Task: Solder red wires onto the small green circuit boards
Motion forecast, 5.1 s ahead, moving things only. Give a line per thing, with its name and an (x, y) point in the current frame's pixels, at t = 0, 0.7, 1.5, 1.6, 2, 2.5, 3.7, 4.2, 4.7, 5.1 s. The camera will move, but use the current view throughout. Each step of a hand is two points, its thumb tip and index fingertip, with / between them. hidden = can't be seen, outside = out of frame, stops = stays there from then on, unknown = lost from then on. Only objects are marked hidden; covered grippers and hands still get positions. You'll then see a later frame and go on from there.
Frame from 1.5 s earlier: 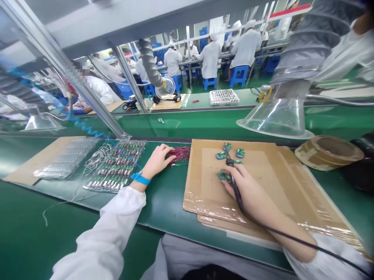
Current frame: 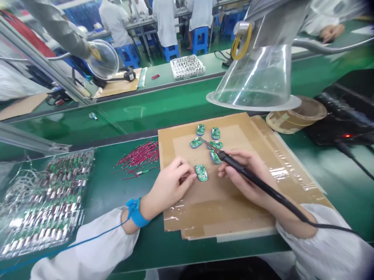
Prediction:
black soldering iron: (248, 174) (261, 171) (258, 175) (258, 173) (257, 174) (237, 174) (226, 182) stops
small green circuit board: (201, 173) (201, 172) (201, 172) (201, 172) (201, 172) (201, 173) (196, 178) (195, 179) (193, 179) (192, 179)
single red wire: (195, 173) (196, 178) (196, 178) (196, 178) (196, 177) (194, 175) (189, 164) stops
left hand: (194, 175)/(193, 178) (194, 180)/(191, 184) (193, 180)/(190, 183) (192, 179)/(190, 183) (193, 179)/(190, 182) (195, 177)/(195, 177) (194, 176)/(193, 176) (198, 182)/(198, 182) stops
right hand: (227, 170)/(226, 151) (237, 170)/(236, 171) (233, 175)/(232, 173) (234, 173)/(233, 172) (232, 173)/(231, 172) (219, 173)/(210, 167) (204, 178)/(201, 171) (206, 182)/(205, 183) (204, 182)/(204, 182) (203, 179)/(204, 179)

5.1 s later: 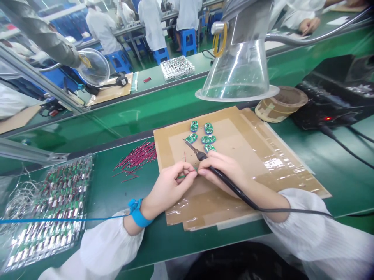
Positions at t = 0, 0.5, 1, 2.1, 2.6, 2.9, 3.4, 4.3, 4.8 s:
black soldering iron: (220, 175) (253, 159) (250, 162) (254, 159) (251, 160) (249, 161) (252, 160) (251, 161) (249, 162)
right hand: (199, 171)/(200, 172) (233, 159)/(234, 154) (228, 167)/(228, 164) (233, 160)/(234, 163) (231, 163)/(231, 163) (227, 166)/(227, 163) (231, 161)/(231, 162) (230, 165)/(230, 165) (228, 167)/(228, 165)

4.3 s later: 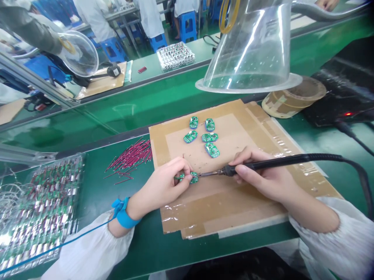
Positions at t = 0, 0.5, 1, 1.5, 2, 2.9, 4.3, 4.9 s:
black soldering iron: (260, 165) (257, 166) (259, 166) (265, 159) (269, 152) (236, 176) (228, 184) (239, 179)
small green circuit board: (189, 178) (189, 178) (188, 178) (187, 181) (138, 142) hidden hidden hidden
small green circuit board: (191, 137) (191, 137) (191, 137) (191, 137) (191, 137) (191, 137) (208, 167) (213, 173)
bunch of red wires: (131, 157) (131, 157) (131, 157) (131, 157) (131, 157) (132, 153) (131, 153) (136, 143)
left hand: (189, 177)/(189, 178) (189, 176)/(187, 178) (189, 177)/(187, 179) (187, 175)/(187, 177) (145, 151)/(149, 138) (146, 152)/(144, 138) (147, 166)/(130, 141) (138, 147)/(139, 136)
right hand: (235, 168)/(234, 168) (232, 171)/(232, 168) (234, 169)/(233, 168) (242, 159)/(241, 161) (252, 147)/(245, 145) (221, 177)/(216, 171) (216, 187)/(211, 177) (226, 179)/(220, 170)

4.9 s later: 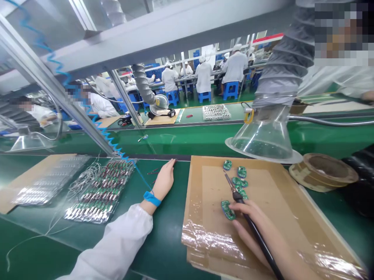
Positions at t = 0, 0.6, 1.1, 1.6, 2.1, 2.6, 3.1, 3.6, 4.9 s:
black soldering iron: (250, 223) (248, 221) (247, 216) (245, 217) (244, 217) (242, 218) (242, 220) (276, 223) (282, 239)
small green circuit board: (228, 210) (229, 210) (229, 211) (228, 211) (228, 211) (227, 211) (227, 209) (221, 208) (221, 208)
bunch of red wires: (174, 164) (169, 175) (168, 177) stops
single red wire: hidden hidden hidden hidden hidden hidden (167, 176) (213, 206) (214, 211)
left hand: (173, 168)/(176, 160) (165, 172)/(160, 165) (175, 171)/(173, 161) (125, 170)/(125, 169) (111, 167)/(112, 169) (164, 178)/(163, 176) (169, 178)/(169, 179) (214, 207)/(212, 210) (211, 211)/(212, 214)

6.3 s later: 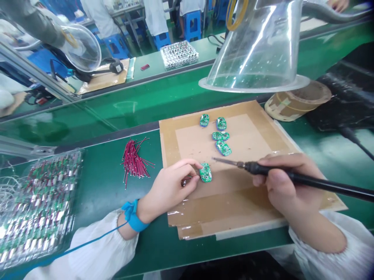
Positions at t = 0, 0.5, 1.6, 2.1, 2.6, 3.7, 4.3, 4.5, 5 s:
black soldering iron: (292, 177) (218, 182) (232, 184) (231, 185) (228, 184) (225, 173) (260, 174) (282, 161) (272, 165)
small green circuit board: (205, 173) (199, 176) (205, 174) (200, 172) (196, 173) stops
single red wire: (198, 177) (185, 165) (193, 156) (193, 156) (193, 157) (190, 156) (191, 155) hidden hidden
left hand: (196, 178)/(195, 182) (177, 159)/(178, 155) (200, 180)/(201, 178) (203, 179)/(199, 182) (202, 182)/(201, 182) (189, 166)/(189, 169) (196, 170)/(195, 174) stops
right hand: (264, 169)/(259, 163) (207, 178)/(195, 171) (208, 177)/(209, 177) (210, 180)/(210, 182) (209, 180)/(207, 181) (209, 172)/(203, 164) (234, 165)/(235, 146) (252, 159)/(249, 153) (243, 165)/(242, 166)

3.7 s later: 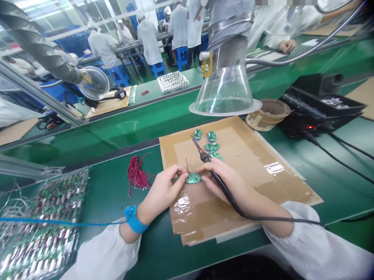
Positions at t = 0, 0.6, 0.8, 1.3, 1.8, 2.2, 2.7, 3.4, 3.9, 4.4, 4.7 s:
black soldering iron: (217, 178) (245, 176) (258, 163) (252, 168) (251, 168) (251, 167) (251, 167) (252, 167) (255, 164) (258, 163) (259, 163)
left hand: (187, 174)/(187, 177) (193, 177)/(193, 181) (196, 178)/(194, 182) (194, 178)/(193, 182) (194, 178)/(193, 181) (195, 177)/(195, 180) (195, 177)/(194, 179) (195, 177)/(194, 179) (194, 178)/(194, 179) (194, 175)/(194, 178) (194, 175)/(193, 177)
right hand: (204, 178)/(198, 171) (224, 170)/(223, 154) (236, 164)/(234, 159) (231, 169)/(230, 170) (231, 169)/(231, 171) (229, 169)/(229, 169) (230, 170)/(228, 170) (231, 168)/(230, 169) (234, 163)/(233, 166) (237, 162)/(236, 164) (239, 160)/(237, 162)

